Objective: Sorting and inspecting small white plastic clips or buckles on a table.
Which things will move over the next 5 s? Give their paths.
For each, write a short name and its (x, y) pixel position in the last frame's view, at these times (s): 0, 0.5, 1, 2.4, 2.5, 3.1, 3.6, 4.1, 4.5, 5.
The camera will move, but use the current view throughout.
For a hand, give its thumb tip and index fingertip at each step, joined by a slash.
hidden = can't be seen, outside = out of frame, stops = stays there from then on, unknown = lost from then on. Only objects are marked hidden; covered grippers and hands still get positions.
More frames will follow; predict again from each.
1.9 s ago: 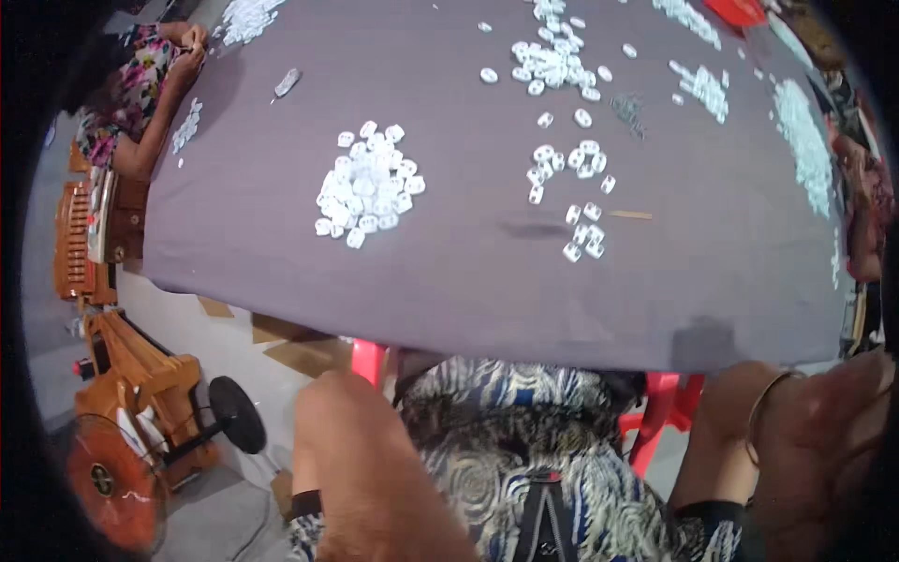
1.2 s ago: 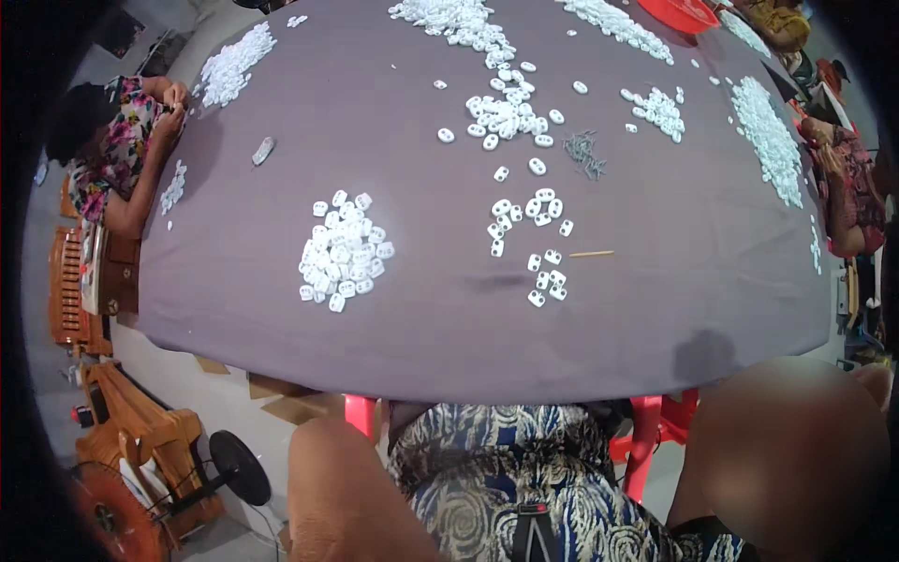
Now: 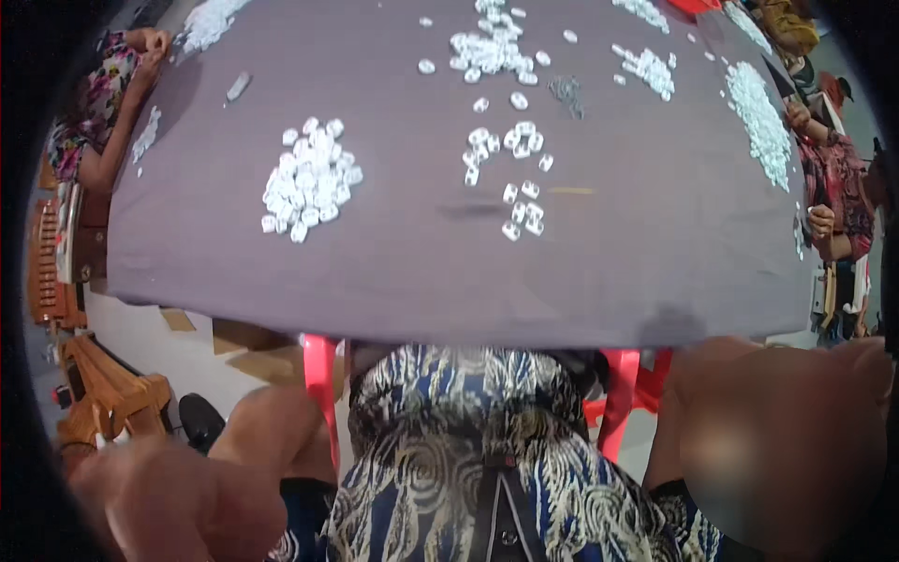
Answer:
white oval cord-lock shell: hidden hidden hidden (476, 141) (476, 143) (482, 130) (457, 137) (448, 143) hidden hidden
left hand: (301, 419)/(284, 364) (213, 463)/(192, 422) (213, 491)/(199, 460) (442, 144)/(443, 127) (447, 141)/(447, 124) (462, 119)/(471, 107) (457, 138)/(450, 121) (438, 131)/(436, 115) (462, 140)/(465, 110) (456, 126)/(447, 100)
right hand: (830, 471)/(819, 450) outside/(807, 514) unknown

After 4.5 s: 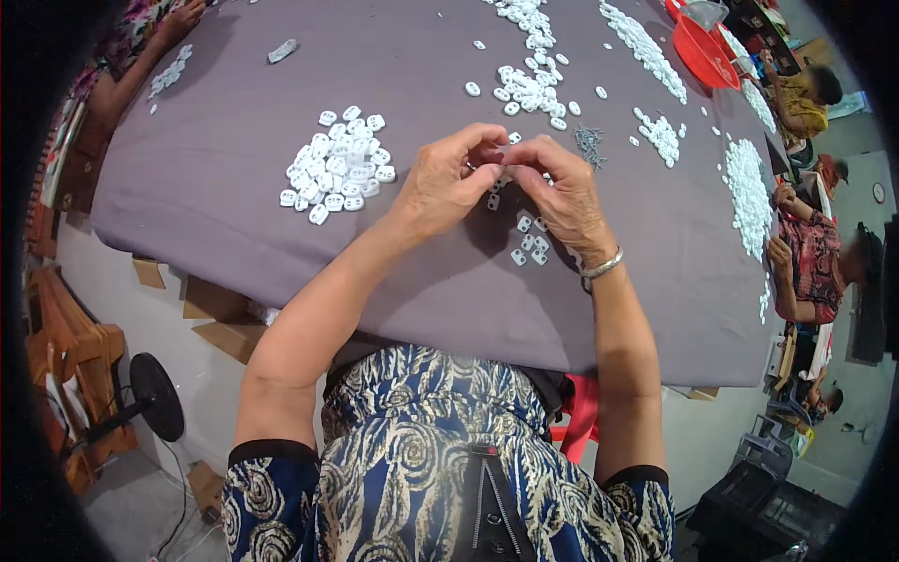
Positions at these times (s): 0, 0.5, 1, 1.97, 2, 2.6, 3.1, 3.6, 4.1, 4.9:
white two-hole plastic insert: (503, 157) (504, 156) (502, 157) (491, 153) (491, 153) (509, 172) (510, 177) (507, 174) (505, 165) (478, 140)
small metal spring: hidden hidden hidden hidden hidden (524, 162) (511, 165) (509, 166) (510, 156) (479, 130)
left hand: (495, 166)/(503, 140) (496, 153)/(492, 127) (493, 160)/(494, 134) (486, 151)/(484, 127) (487, 152)/(485, 128) (504, 169)/(501, 145) (504, 174)/(504, 150) (502, 172)/(501, 146) (497, 162)/(494, 142) (474, 137)/(467, 122)
right hand: (515, 170)/(513, 159) (512, 162)/(510, 165) (510, 163)/(504, 169) (580, 157)/(584, 154) (580, 158)/(584, 155) (531, 154)/(528, 146) (519, 162)/(518, 149) (518, 162)/(518, 144) (521, 156)/(520, 136) (563, 148)/(563, 143)

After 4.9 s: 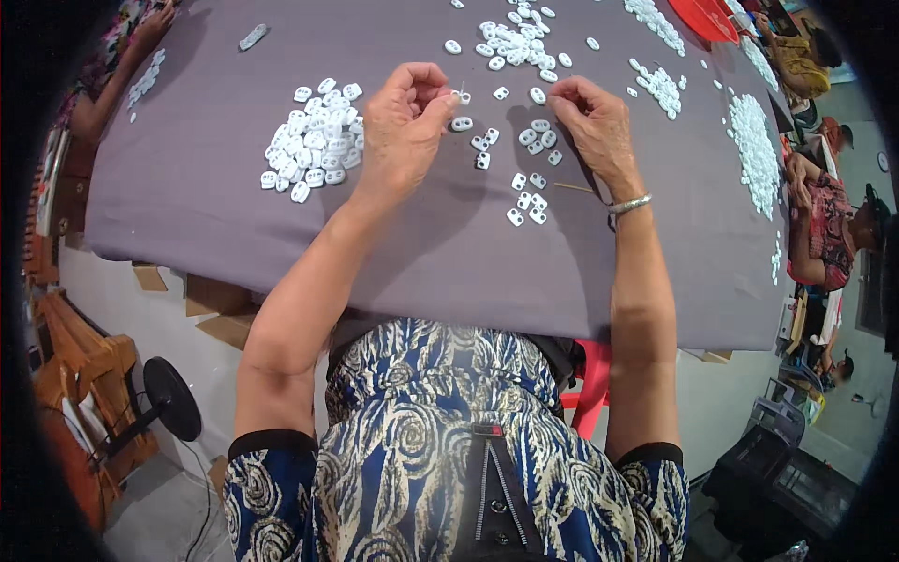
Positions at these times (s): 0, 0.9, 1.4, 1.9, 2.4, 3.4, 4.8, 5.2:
white oval cord-lock shell: (461, 124) (461, 124) (461, 124) (478, 110) (496, 95) (491, 105) (476, 113) (474, 113)
white two-hole plastic insert: (462, 97) (473, 104) (459, 90) (467, 95) (492, 120) (492, 126) (487, 120) hidden
left hand: (457, 94)/(449, 80) (470, 104)/(461, 85) (453, 88)/(443, 73) (459, 93)/(449, 82) (485, 118)/(477, 101) (483, 121)/(476, 103) (485, 116)/(482, 99) (478, 120)/(487, 103)
right hand: (557, 102)/(557, 97) (530, 173)/(536, 167) (500, 119)/(498, 112) (489, 127)/(482, 115) (506, 92)/(500, 92) (500, 99)/(497, 100) (484, 130)/(485, 105) (475, 140)/(489, 120)

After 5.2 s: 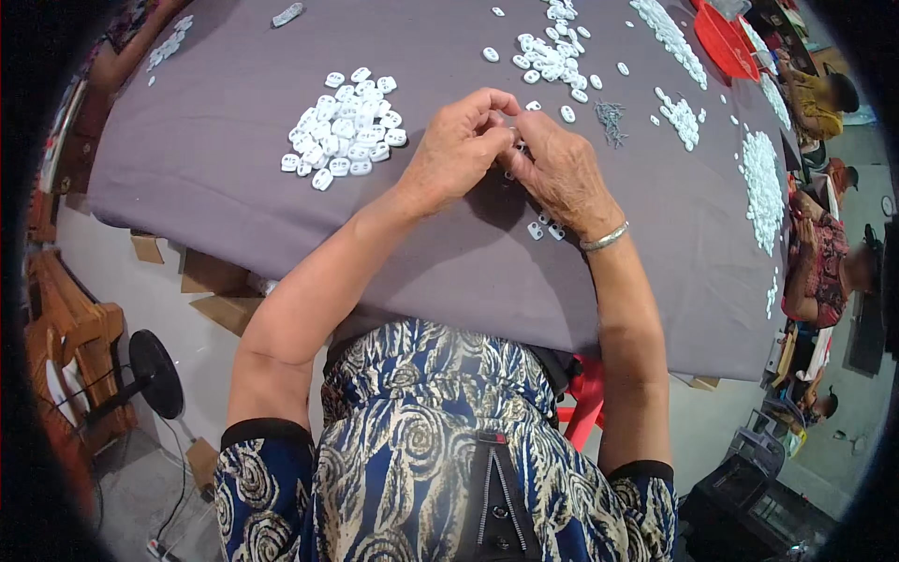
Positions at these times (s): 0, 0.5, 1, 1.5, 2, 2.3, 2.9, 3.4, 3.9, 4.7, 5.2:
white two-hole plastic insert: hidden hidden (578, 172) (578, 172) (578, 172) (578, 172) (578, 172) (578, 172) (578, 172) (558, 166) (546, 162)
left hand: (510, 131)/(519, 114) (520, 117)/(536, 114) (493, 97)/(513, 130) (507, 97)/(512, 132) (488, 92)/(494, 125) (493, 90)/(496, 121) (506, 110)/(502, 116) (354, 78)/(348, 73) (518, 142)/(517, 138) (500, 133)/(507, 126) (536, 162)/(547, 137)
right hand: (504, 150)/(520, 131) (491, 156)/(503, 145) (473, 171)/(468, 142) (481, 176)/(478, 157) (467, 169)/(471, 155) (466, 165)/(470, 149) (483, 130)/(508, 135) (636, 118)/(635, 168) (576, 145)/(574, 136) (563, 169)/(571, 162) (557, 163)/(561, 158)

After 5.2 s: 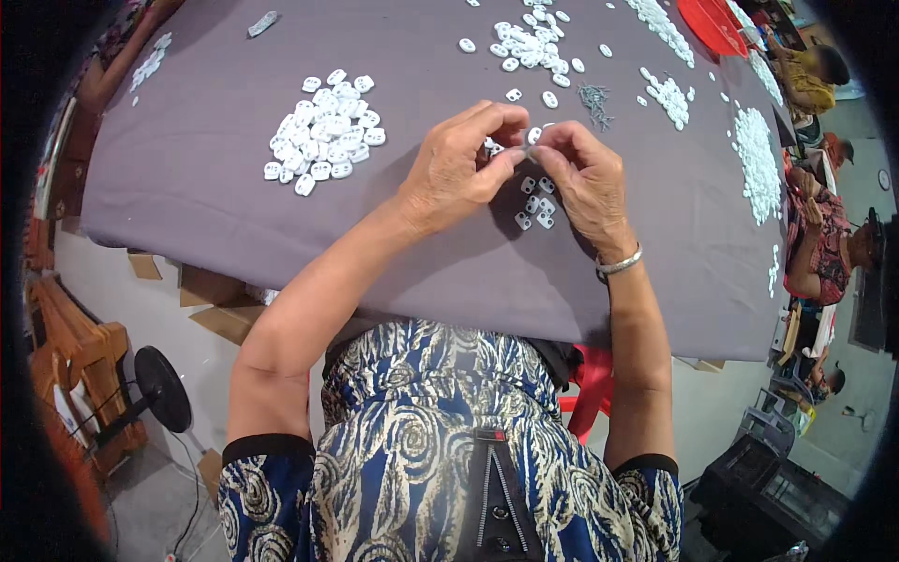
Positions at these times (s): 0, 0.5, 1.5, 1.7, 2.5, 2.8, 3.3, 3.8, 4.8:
small metal spring: hidden hidden hidden hidden hidden hidden (600, 145) (568, 138) (511, 139)
left hand: (517, 151)/(525, 124) (521, 162)/(525, 124) (508, 153)/(510, 118) (509, 152)/(512, 117) (509, 154)/(511, 124) (506, 152)/(508, 121) (506, 153)/(508, 131) (510, 153)/(512, 128) (501, 150)/(503, 120)
right hand: (539, 150)/(543, 145) (533, 148)/(535, 143) (569, 138)/(567, 136) (616, 127)/(614, 123) (588, 118)/(591, 119) (590, 131)/(593, 133) (612, 142)/(607, 137) (577, 137)/(571, 131) (518, 132)/(516, 139)

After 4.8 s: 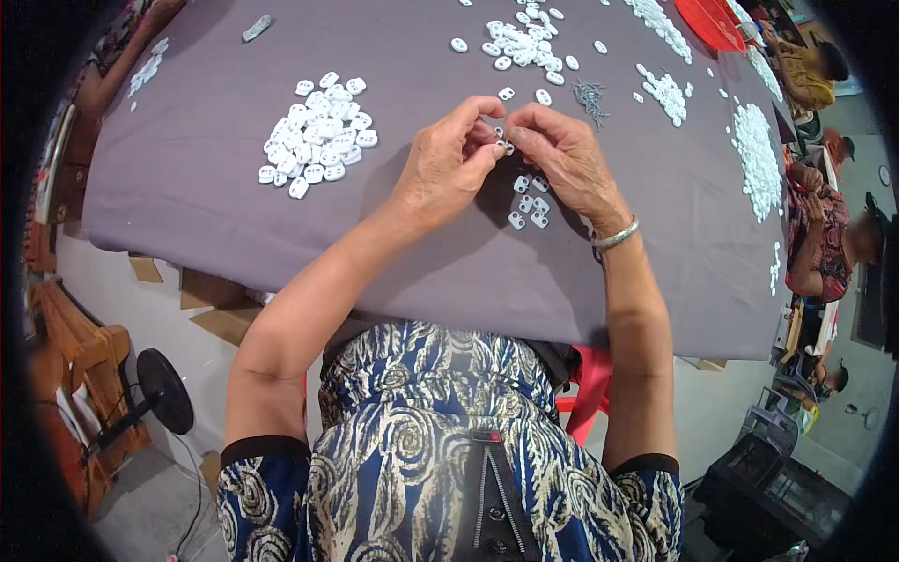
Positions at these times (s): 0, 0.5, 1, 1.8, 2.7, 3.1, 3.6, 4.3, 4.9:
white oval cord-lock shell: (542, 97) (542, 97) (542, 97) (542, 97) (518, 120) (509, 128) (511, 130) (507, 134) (498, 135)
right hand: (515, 130)/(512, 137) (514, 136)/(514, 134) (516, 139)/(521, 144) (562, 91)/(568, 88) (525, 118)/(524, 113) (518, 124)/(515, 121) (518, 124)/(517, 126) (515, 127)/(515, 123) (504, 136)/(507, 132)

